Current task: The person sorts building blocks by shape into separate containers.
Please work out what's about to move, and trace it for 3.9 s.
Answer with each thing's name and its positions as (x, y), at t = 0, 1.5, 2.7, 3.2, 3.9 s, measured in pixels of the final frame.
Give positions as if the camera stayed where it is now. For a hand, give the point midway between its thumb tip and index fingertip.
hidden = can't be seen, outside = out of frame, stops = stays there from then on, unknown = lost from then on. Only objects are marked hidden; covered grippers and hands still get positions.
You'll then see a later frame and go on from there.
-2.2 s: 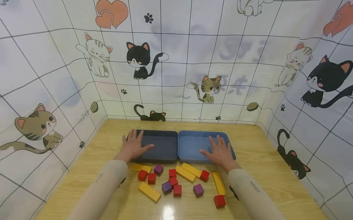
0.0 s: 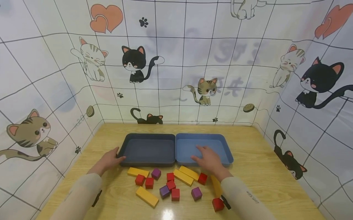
purple cube: (196, 194) (196, 194) (190, 187) (181, 165) (165, 152)
dark gray tray: (148, 150) (157, 150) stops
light blue tray: (203, 149) (211, 148) stops
left hand: (123, 153) (132, 155) (134, 154) stops
right hand: (196, 152) (186, 173) (191, 188) (182, 166) (166, 152)

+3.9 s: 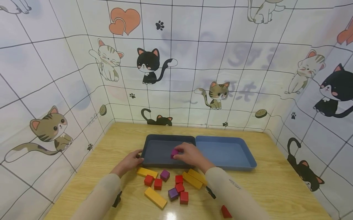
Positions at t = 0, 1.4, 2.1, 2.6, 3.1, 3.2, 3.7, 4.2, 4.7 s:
purple cube: (175, 153) (156, 156) stops
right hand: (176, 154) (157, 155) (169, 149) (183, 147) (203, 157) (206, 159) (219, 175) (219, 181) (217, 183)

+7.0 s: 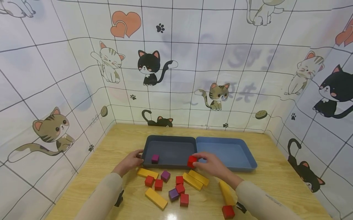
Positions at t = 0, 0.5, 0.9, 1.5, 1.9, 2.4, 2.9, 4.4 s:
red cube: (192, 162) (185, 154) (179, 150) (171, 151) (166, 154) (163, 158) stops
right hand: (194, 161) (187, 153) (181, 149) (172, 151) (167, 154) (165, 156) (166, 155) (199, 157)

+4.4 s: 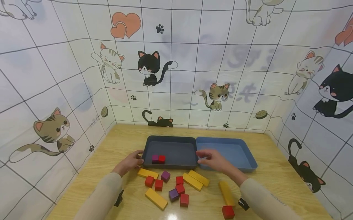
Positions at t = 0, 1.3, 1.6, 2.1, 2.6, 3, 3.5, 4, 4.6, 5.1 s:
red cube: (228, 212) (228, 212) (228, 212) (228, 212) (228, 212) (228, 212) (223, 204) (217, 194) (212, 186) (209, 184)
right hand: (199, 157) (238, 207) (236, 209) (234, 210) (232, 211) (230, 212) (225, 205) (220, 194) (215, 186) (211, 183)

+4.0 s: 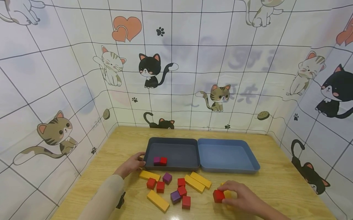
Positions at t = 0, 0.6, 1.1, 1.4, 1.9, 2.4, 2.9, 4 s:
red cube: (219, 196) (214, 188) (210, 185) (206, 180) (197, 165) (192, 156) (186, 153) (170, 160)
right hand: (222, 196) (216, 188) (212, 185) (208, 179) (200, 164) (194, 155) (188, 152) (173, 156)

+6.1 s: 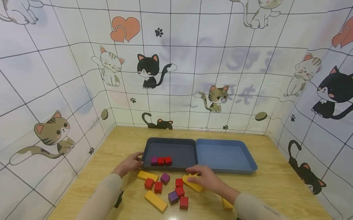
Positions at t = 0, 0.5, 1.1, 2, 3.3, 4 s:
red cube: (184, 203) (184, 203) (184, 203) (185, 203) (185, 174) (185, 162)
right hand: (189, 175) (189, 194) (187, 204) (188, 203) (187, 173) (187, 161)

